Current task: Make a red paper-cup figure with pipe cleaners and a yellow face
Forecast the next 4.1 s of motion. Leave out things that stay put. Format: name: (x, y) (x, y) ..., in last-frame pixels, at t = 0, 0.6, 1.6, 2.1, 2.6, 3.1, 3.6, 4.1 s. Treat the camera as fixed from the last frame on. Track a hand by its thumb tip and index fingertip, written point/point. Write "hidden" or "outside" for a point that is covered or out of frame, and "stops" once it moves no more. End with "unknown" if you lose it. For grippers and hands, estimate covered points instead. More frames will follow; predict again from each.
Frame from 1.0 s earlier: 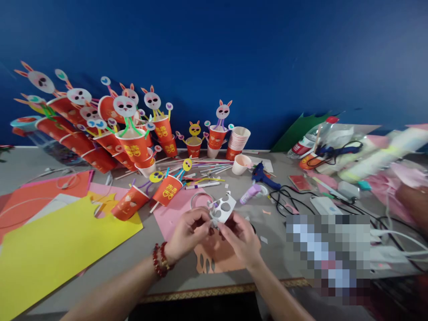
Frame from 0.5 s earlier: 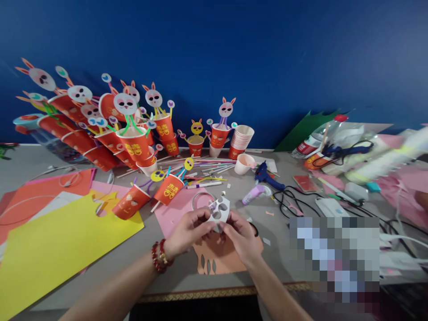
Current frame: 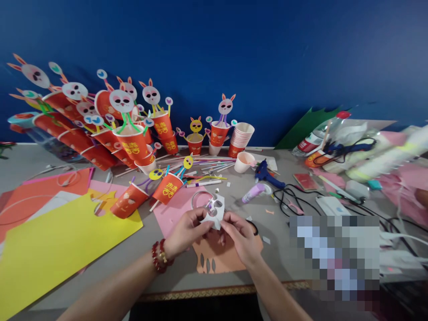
white paper scrap with round holes: (215, 211) (212, 212) (213, 212) (212, 211) (208, 206) (206, 204) (197, 199) (196, 200)
black-handled scissors: (253, 226) (253, 226) (253, 226) (253, 226) (237, 223) (242, 221) (217, 240) (209, 238)
left hand: (216, 221)/(211, 225) (216, 223)/(211, 222) (215, 222)/(210, 223) (217, 225)/(208, 226) (213, 218)/(206, 219) (209, 215)/(204, 214) (200, 209)/(196, 212) (203, 210)/(197, 216)
right hand: (220, 220)/(222, 231) (219, 219)/(222, 230) (215, 223)/(222, 232) (216, 224)/(221, 232) (243, 231)/(241, 226) (248, 228)/(249, 230) (215, 252)/(217, 252) (208, 244)/(208, 247)

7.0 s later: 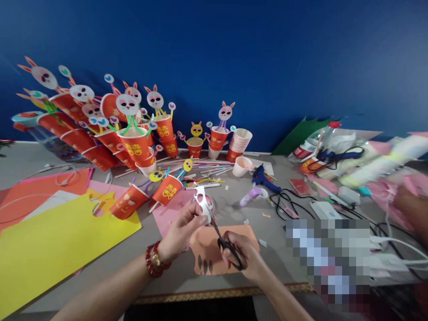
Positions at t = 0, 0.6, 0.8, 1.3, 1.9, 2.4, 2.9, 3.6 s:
white paper scrap with round holes: (203, 202) (205, 204) (204, 205) (203, 203) (207, 209) (215, 206) (205, 203) (216, 210)
black-handled scissors: hidden (224, 241) (225, 241) (230, 246) (226, 217) (236, 220) (224, 254) (222, 245)
left hand: (206, 215)/(202, 219) (210, 217)/(203, 221) (210, 217)/(203, 222) (208, 216)/(202, 219) (214, 228)/(210, 232) (213, 222)/(212, 220) (203, 211)/(203, 207) (213, 222)/(211, 224)

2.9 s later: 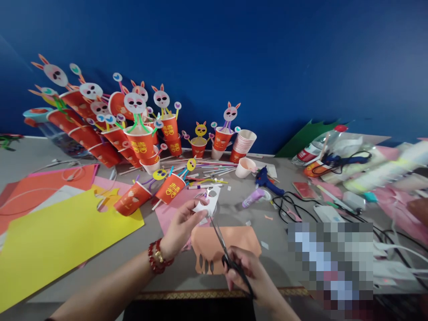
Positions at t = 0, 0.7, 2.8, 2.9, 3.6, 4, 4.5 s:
white paper scrap with round holes: (209, 202) (220, 210) (222, 213) (221, 213) (211, 212) (208, 209) (213, 214)
black-handled scissors: (226, 254) (225, 246) (229, 245) (229, 245) (229, 243) (234, 240) (232, 226)
left hand: (206, 211)/(206, 206) (217, 222)/(215, 223) (216, 223)/(215, 221) unknown
right hand: (226, 270)/(230, 271) (224, 256)/(232, 260) (224, 254)/(241, 255) (224, 254)/(241, 255) (223, 258)/(239, 254) (221, 254)/(231, 248) (220, 229)/(227, 224)

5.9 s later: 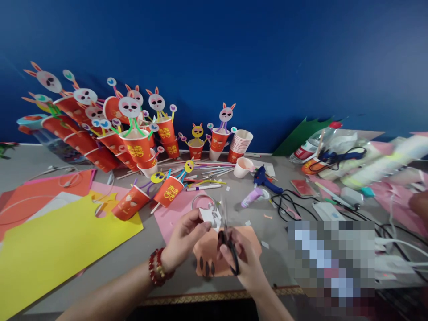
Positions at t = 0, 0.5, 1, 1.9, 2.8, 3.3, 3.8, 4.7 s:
white paper scrap with round holes: (211, 217) (211, 216) (208, 213) (218, 223) (224, 217) stops
black-handled scissors: (226, 236) (221, 256) (226, 252) (226, 249) (241, 228) (224, 246) stops
left hand: (212, 222)/(213, 223) (210, 220)/(212, 223) (208, 218)/(210, 220) (213, 222)/(214, 223) (214, 223)/(216, 225) (216, 229)/(217, 230) stops
right hand: (214, 247)/(223, 246) (216, 280)/(225, 269) (221, 267)/(230, 267) (228, 265)/(224, 264) (243, 237)/(228, 244) (221, 258)/(225, 259) (222, 259)/(225, 259) (220, 259)/(233, 257)

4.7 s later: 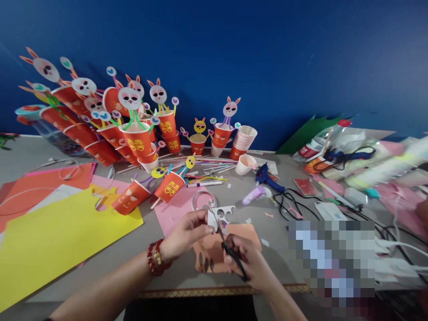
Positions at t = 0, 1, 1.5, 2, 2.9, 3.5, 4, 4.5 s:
black-handled scissors: (224, 243) (230, 243) (233, 241) (243, 217) (243, 220) (230, 238) (225, 249) (223, 246)
small white paper piece: (212, 220) (212, 223) (213, 223) (213, 220) (220, 220) (212, 212) (208, 209) (212, 220)
left hand: (217, 228)/(218, 228) (219, 231)/(219, 230) (218, 232)/(222, 228) (215, 228)/(219, 225) (219, 226)/(215, 232) (211, 217)/(208, 225) (207, 213)/(204, 219) (217, 222)/(210, 232)
right hand: (219, 256)/(233, 255) (225, 257)/(245, 253) (225, 256)/(246, 247) (226, 232)/(232, 225) (222, 222)/(229, 215) (222, 255)/(227, 251) (223, 267)/(227, 270) (219, 257)/(225, 263)

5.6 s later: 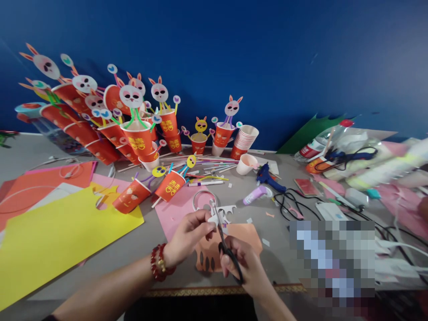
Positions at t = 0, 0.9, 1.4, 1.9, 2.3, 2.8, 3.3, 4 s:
black-handled scissors: (223, 243) (228, 245) (230, 245) (232, 244) (234, 241) (232, 226) (243, 223) (225, 247)
small white paper piece: (213, 220) (213, 223) (213, 224) (212, 225) (212, 225) (216, 234) (217, 224) (212, 225)
left hand: (219, 223)/(211, 231) (220, 226)/(210, 233) (218, 227)/(208, 234) (216, 227)/(207, 233) (217, 227)/(208, 232) (216, 236)/(210, 242) (220, 225)/(214, 236) (217, 225)/(208, 236)
right hand: (220, 255)/(226, 262) (220, 259)/(239, 259) (223, 260)/(239, 259) (226, 258)/(245, 255) (229, 249)/(246, 250) (219, 236)/(222, 226) (221, 225)/(226, 222) (224, 264)/(226, 262)

